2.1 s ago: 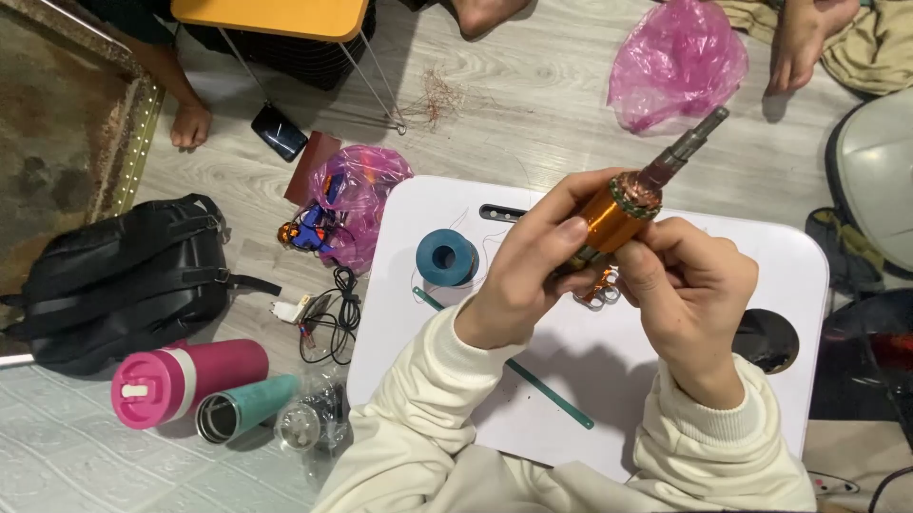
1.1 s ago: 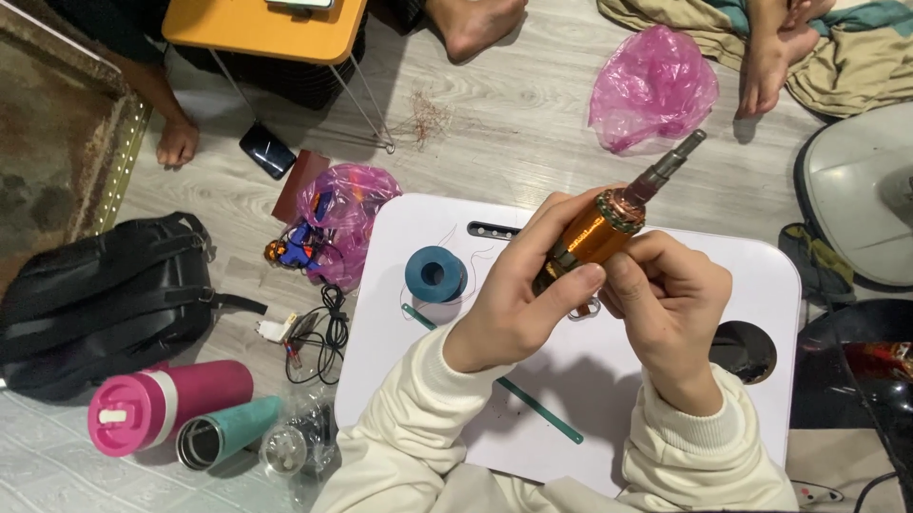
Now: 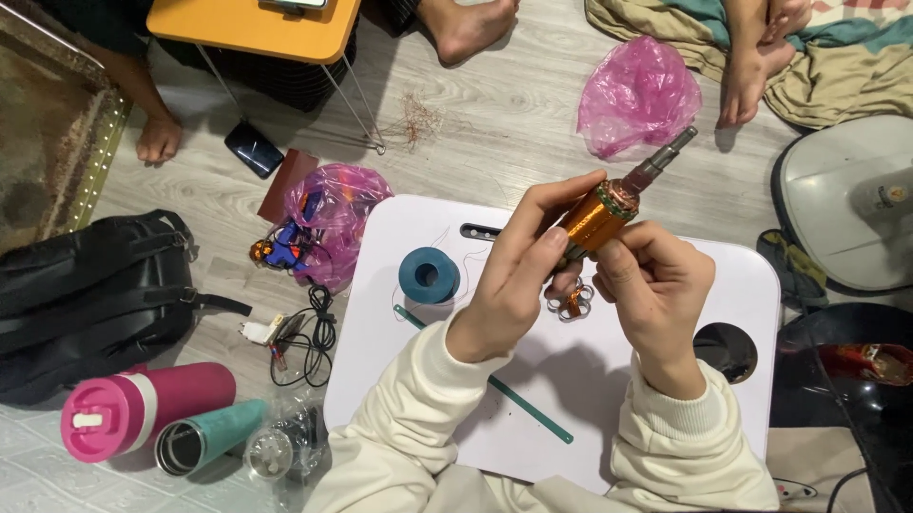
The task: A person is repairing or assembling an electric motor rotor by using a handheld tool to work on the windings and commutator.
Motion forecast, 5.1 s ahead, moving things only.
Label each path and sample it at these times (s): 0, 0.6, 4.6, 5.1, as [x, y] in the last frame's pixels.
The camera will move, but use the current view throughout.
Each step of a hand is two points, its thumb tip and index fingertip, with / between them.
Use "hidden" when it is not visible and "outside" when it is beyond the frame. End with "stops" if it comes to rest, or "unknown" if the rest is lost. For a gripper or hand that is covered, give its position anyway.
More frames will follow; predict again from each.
metal cylinder in clear plastic bag: [284, 445] [284, 445] [272, 465] [287, 442]
left hand: [562, 228]/[596, 179] [592, 246]/[602, 201] [304, 441]/[243, 491] [294, 431]/[248, 441]

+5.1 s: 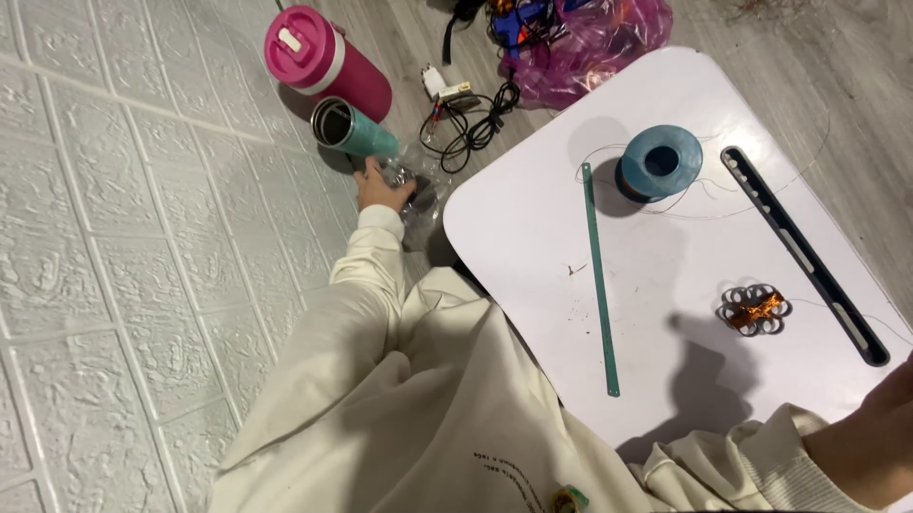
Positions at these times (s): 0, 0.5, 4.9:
metal cylinder in clear plastic bag: [407, 188] [387, 159] [584, 203]
left hand: [412, 185]/[379, 161] [395, 155]/[362, 120] [599, 257]/[616, 219]

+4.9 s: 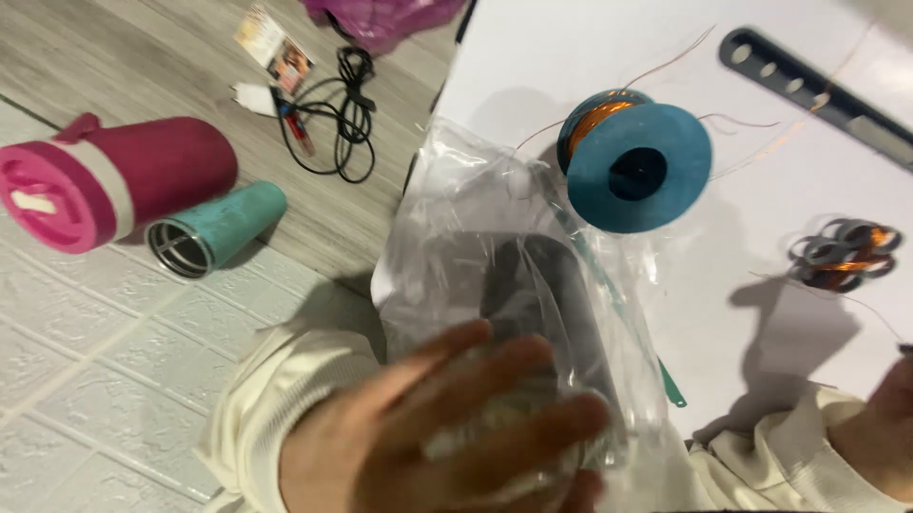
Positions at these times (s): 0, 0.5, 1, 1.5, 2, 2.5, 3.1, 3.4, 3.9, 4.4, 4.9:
metal cylinder in clear plastic bag: [528, 335] [523, 405] [511, 443] [502, 416] [557, 342] [261, 390] [300, 244] [287, 244] [283, 282] stops
left hand: [600, 499]/[601, 486] outside/[395, 396] outside/[409, 505] [350, 452]/[349, 432] [539, 416]/[601, 349] [311, 447]/[145, 392] [317, 249]/[256, 234] [288, 245]/[223, 250] [259, 277]/[214, 290] outside unknown

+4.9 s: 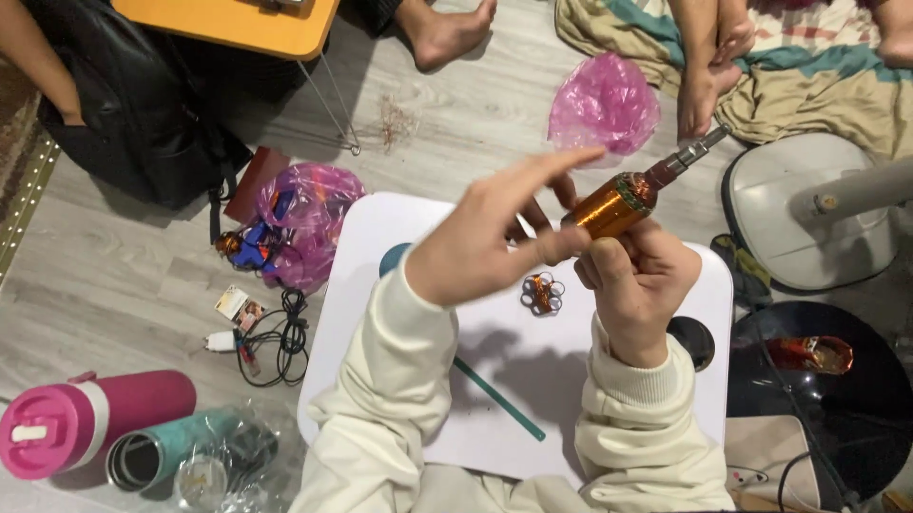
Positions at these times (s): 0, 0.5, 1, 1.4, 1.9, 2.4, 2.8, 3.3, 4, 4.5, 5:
copper-wound motor rotor: [615, 207] [601, 200] [605, 204] [594, 186] [595, 194] [597, 193] [595, 182] [580, 176] [588, 185] stops
left hand: [585, 239]/[602, 152] [558, 218]/[593, 174] [581, 229]/[608, 179] [574, 214]/[593, 163] [568, 217]/[595, 180] [584, 214]/[607, 193] [580, 209]/[597, 150] [571, 210]/[585, 141] [573, 215]/[590, 159] [575, 213]/[597, 164] [577, 221]/[597, 162]
right hand: [608, 245]/[595, 243] [597, 234]/[589, 245] [598, 236]/[599, 245] [595, 221]/[620, 211] [602, 230]/[608, 244] [598, 226]/[608, 240] [610, 208]/[617, 225] [607, 213]/[612, 233] [597, 216]/[605, 234] [602, 211]/[611, 233] [606, 212]/[620, 239]

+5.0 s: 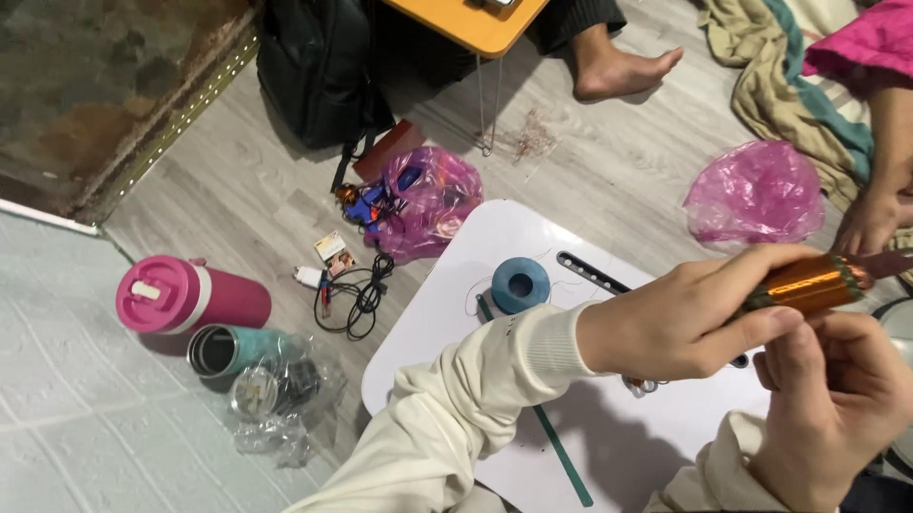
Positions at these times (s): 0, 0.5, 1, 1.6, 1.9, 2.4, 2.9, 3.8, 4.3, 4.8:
copper-wound motor rotor: [816, 284] [805, 277] [807, 278] [826, 277] [805, 285] [800, 290] [821, 278] [809, 284] [805, 287] [796, 294]
left hand: [789, 316]/[823, 263] [785, 289]/[806, 251] [793, 275]/[819, 252] [820, 298]/[860, 239] [819, 328]/[850, 246] [807, 324]/[814, 274] [806, 292]/[825, 248] [790, 316]/[827, 256] [794, 302]/[820, 255] [797, 329]/[815, 268]
right hand: [796, 315]/[799, 348] [780, 316]/[777, 342] [781, 320]/[775, 344] [780, 318]/[772, 338] [777, 318]/[772, 339] [778, 315]/[779, 343] [782, 315]/[780, 338] [780, 324]/[774, 345] [772, 326]/[768, 352] [768, 329]/[768, 356]

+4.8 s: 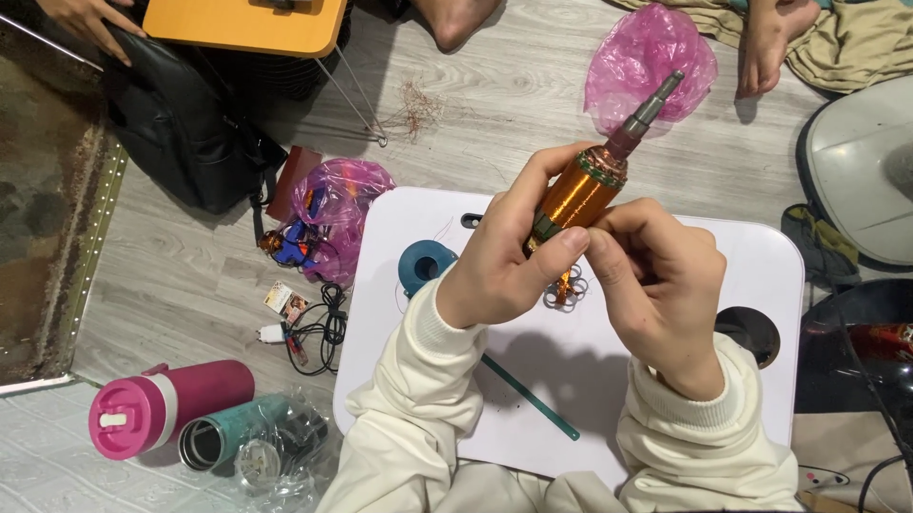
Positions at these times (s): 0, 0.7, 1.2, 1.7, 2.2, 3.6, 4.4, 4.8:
copper-wound motor rotor: [582, 192] [589, 198] [586, 196] [591, 189] [595, 168] [579, 179] [536, 172] [541, 175]
left hand: [584, 230]/[598, 157] [562, 213]/[603, 152] [559, 222]/[604, 153] [566, 207]/[597, 154] [578, 196]/[593, 127] [547, 204]/[590, 147] [522, 215]/[554, 129] [527, 218]/[561, 136]
right hand: [591, 231]/[605, 255] [593, 234]/[608, 256] [592, 232]/[606, 252] [597, 225]/[611, 246] [611, 197]/[614, 217] [603, 215]/[604, 235] [590, 215]/[592, 234] [584, 224]/[588, 251]

